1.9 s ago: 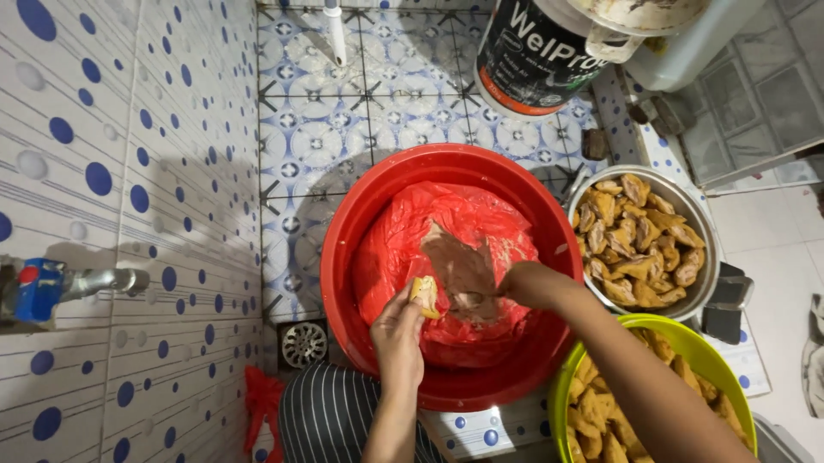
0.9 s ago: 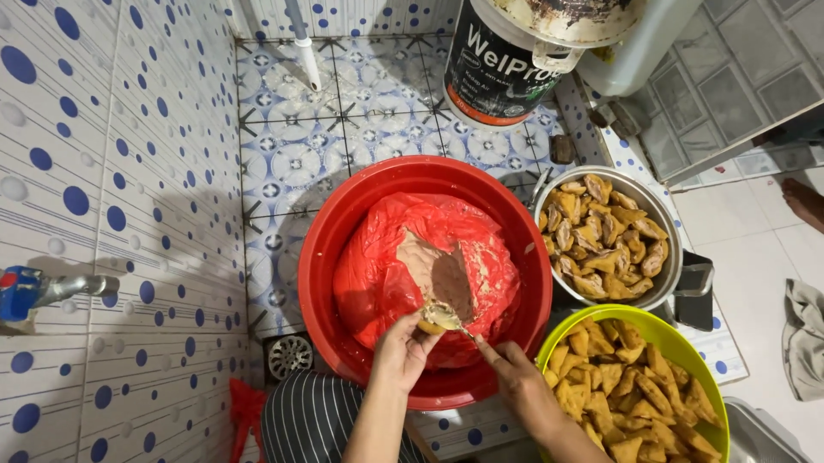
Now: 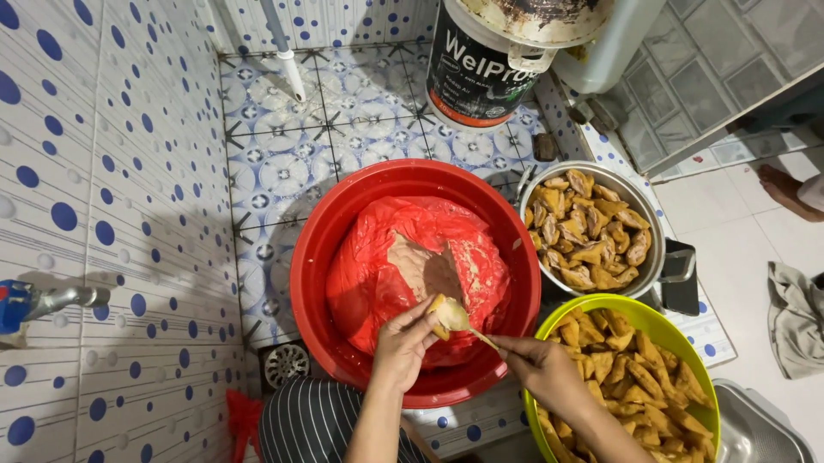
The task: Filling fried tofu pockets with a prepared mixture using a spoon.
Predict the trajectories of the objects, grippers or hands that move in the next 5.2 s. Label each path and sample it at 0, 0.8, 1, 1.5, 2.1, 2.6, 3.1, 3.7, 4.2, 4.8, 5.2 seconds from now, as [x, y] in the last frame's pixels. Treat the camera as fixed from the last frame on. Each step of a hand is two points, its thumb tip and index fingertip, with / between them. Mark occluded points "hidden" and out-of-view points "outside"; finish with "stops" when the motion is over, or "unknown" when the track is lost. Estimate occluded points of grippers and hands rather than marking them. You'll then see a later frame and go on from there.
gold metal spoon: [474, 332] [487, 329] [492, 306] [454, 291] [450, 278] [457, 307] [444, 323] [536, 320] outside outside outside
fried tofu pocket: [439, 316] [451, 326] [448, 325] [412, 306] [410, 306] [413, 305] [417, 313] [419, 305] [428, 325] [574, 201] hidden
left hand: [432, 319]/[433, 296] [438, 329]/[439, 315] [437, 325]/[442, 312] [400, 307]/[405, 293] [403, 303]/[400, 291] [399, 307]/[404, 295] [397, 308]/[408, 305] [404, 308]/[411, 295] [413, 318]/[429, 316] [575, 216]/[574, 191] [573, 198]/[580, 187]
right hand: [509, 359]/[491, 343] [525, 354]/[503, 332] [544, 337]/[518, 307] [474, 309]/[475, 307] [475, 311]/[476, 315] [485, 331]/[472, 313] [490, 368]/[463, 330] [573, 373]/[557, 340] outside outside outside

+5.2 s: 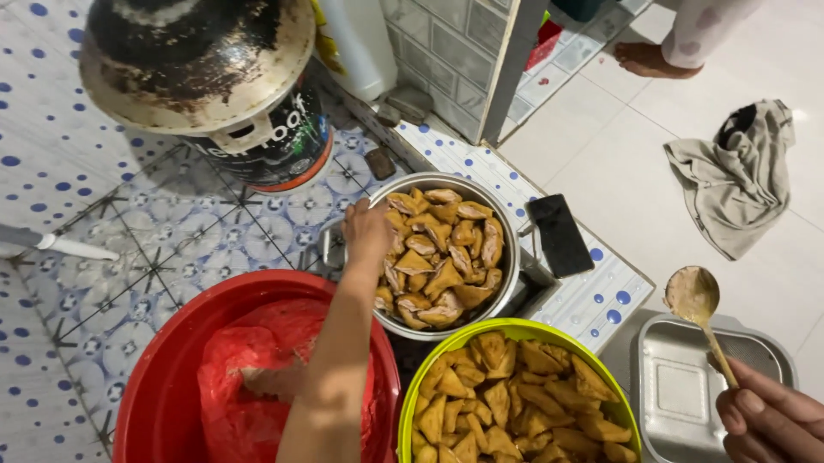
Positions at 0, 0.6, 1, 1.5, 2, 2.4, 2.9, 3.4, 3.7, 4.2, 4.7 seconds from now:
gold metal spoon: [708, 332] [712, 318] [714, 320] [689, 319] [522, 415] outside outside [343, 451] [331, 443] [313, 380] [317, 364]
fried tofu pocket: hidden hidden hidden hidden outside outside outside outside outside [264, 455] [260, 454]
left hand: [381, 226]/[387, 206] [425, 277]/[440, 263] [510, 341]/[499, 333] [477, 387]/[479, 368] outside outside outside outside outside outside/[254, 442] outside/[252, 442]
right hand: [753, 399]/[718, 360] [759, 387]/[719, 344] [755, 383]/[721, 347] [728, 374]/[698, 346] outside/[520, 456] outside outside outside outside/[355, 460] [352, 400]/[326, 384] [348, 381]/[343, 370]

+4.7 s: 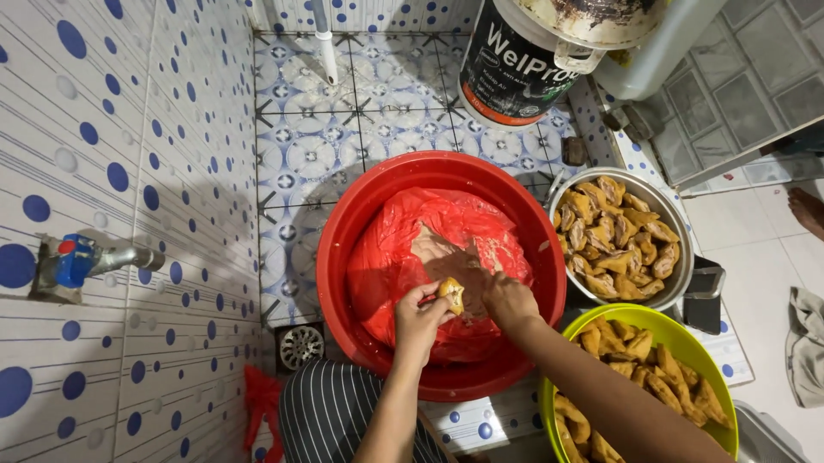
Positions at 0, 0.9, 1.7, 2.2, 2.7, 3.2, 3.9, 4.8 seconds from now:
gold metal spoon: [479, 266] [492, 306] [479, 302] [476, 314] [500, 327] [497, 326] [499, 326] [497, 313]
fried tofu pocket: [451, 295] [448, 290] [459, 303] [451, 303] [439, 293] [457, 295] [459, 298] [464, 305]
left hand: [451, 298]/[439, 284] [448, 292]/[435, 277] [449, 302]/[453, 293] [433, 298]/[445, 297] [421, 295]/[433, 293] [445, 298]/[445, 284] [446, 295]/[447, 290] [449, 296]/[452, 294]
right hand: [500, 293]/[496, 283] [513, 315]/[503, 308] [499, 342]/[488, 310] [513, 356]/[490, 319] [539, 373]/[517, 329] [531, 359]/[512, 336] [530, 347]/[513, 338] [521, 354]/[508, 322]

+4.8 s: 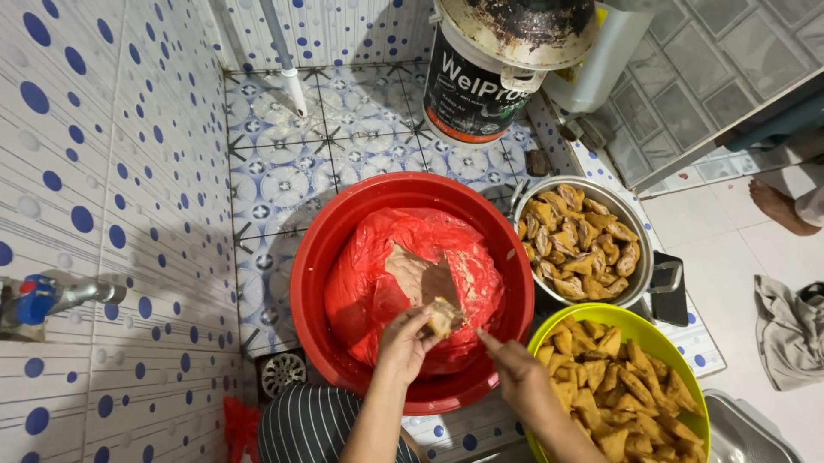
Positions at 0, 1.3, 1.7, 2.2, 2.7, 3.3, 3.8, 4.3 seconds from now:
gold metal spoon: [469, 324] [479, 328] [513, 296] [781, 355] [797, 383] outside [778, 452] outside
fried tofu pocket: [439, 320] [445, 329] [449, 330] [426, 335] [550, 234] [608, 211] hidden hidden
left hand: [424, 313]/[426, 311] [434, 317]/[437, 315] [437, 325]/[440, 318] [413, 328]/[428, 326] [562, 250]/[542, 227] [603, 214]/[609, 197] [598, 210]/[614, 197] [645, 354]/[652, 348]
right hand: [494, 362]/[479, 332] [518, 356]/[495, 333] [556, 341]/[537, 300] [823, 423]/[807, 390] outside/[822, 412] outside outside outside

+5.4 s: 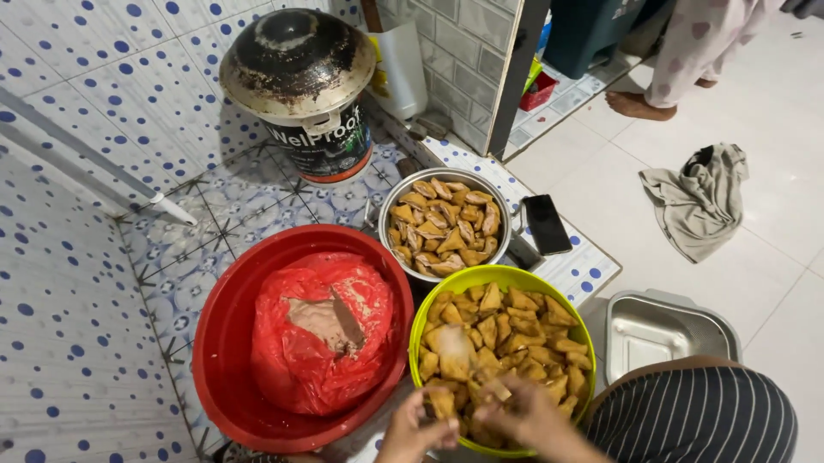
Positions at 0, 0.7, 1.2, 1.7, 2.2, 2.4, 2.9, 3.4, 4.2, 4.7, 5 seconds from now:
gold metal spoon: [471, 364] [375, 388] [349, 372] [325, 350] [325, 330] [343, 324] [355, 322] [355, 342] [325, 334] [325, 346] [324, 355]
fried tofu pocket: [440, 403] [392, 421] [365, 402] [334, 375] [307, 362] [302, 356] [299, 355] [301, 354] [299, 358] stops
left hand: [452, 426]/[448, 393] [393, 435]/[392, 397] [357, 409]/[361, 386] [325, 372]/[327, 368] [301, 366]/[301, 353] [294, 364]/[293, 351] stops
right hand: [480, 416]/[482, 392] [408, 426]/[396, 414] [378, 407]/[373, 393] [348, 371]/[346, 362] [350, 339]/[334, 331] [359, 334]/[361, 337] [373, 339]/[375, 336] [368, 339]/[370, 335] [343, 336]/[337, 328] [353, 368]/[336, 347] [360, 371]/[332, 356]

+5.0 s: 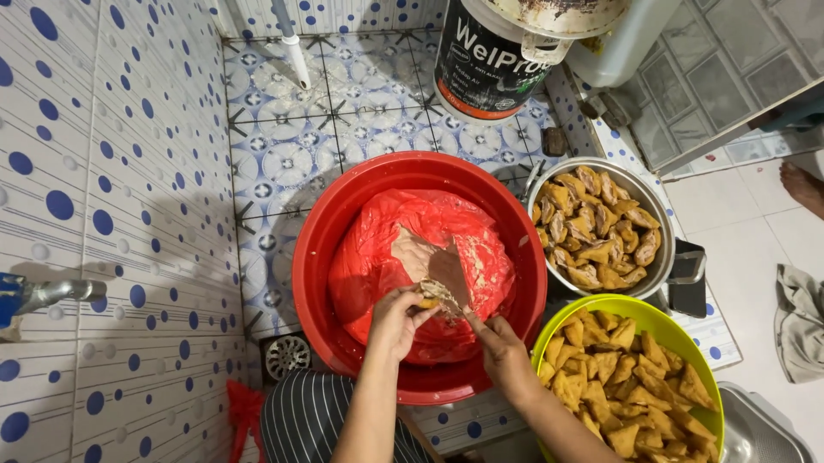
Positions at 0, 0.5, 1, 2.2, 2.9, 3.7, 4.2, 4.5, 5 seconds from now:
gold metal spoon: [453, 306] [457, 308] [484, 308] [469, 317] [471, 309] [489, 317] [575, 286] [801, 344] outside
fried tofu pocket: [426, 301] [421, 295] [422, 279] [442, 300] [442, 297] [443, 298] [446, 311] [440, 332] [593, 262]
left hand: [416, 296]/[420, 289] [405, 296]/[413, 288] [408, 284]/[409, 269] [431, 297]/[433, 280] [429, 293]/[431, 285] [434, 291]/[441, 283] [433, 308]/[442, 301] [438, 320]/[444, 313] [595, 283]/[589, 241]
right hand: [483, 341]/[465, 313] [503, 349]/[476, 312] [515, 337]/[499, 320] [502, 341]/[485, 330] [500, 353]/[485, 326] [521, 357]/[506, 331] [608, 337]/[591, 305] [814, 404]/[814, 369] outside

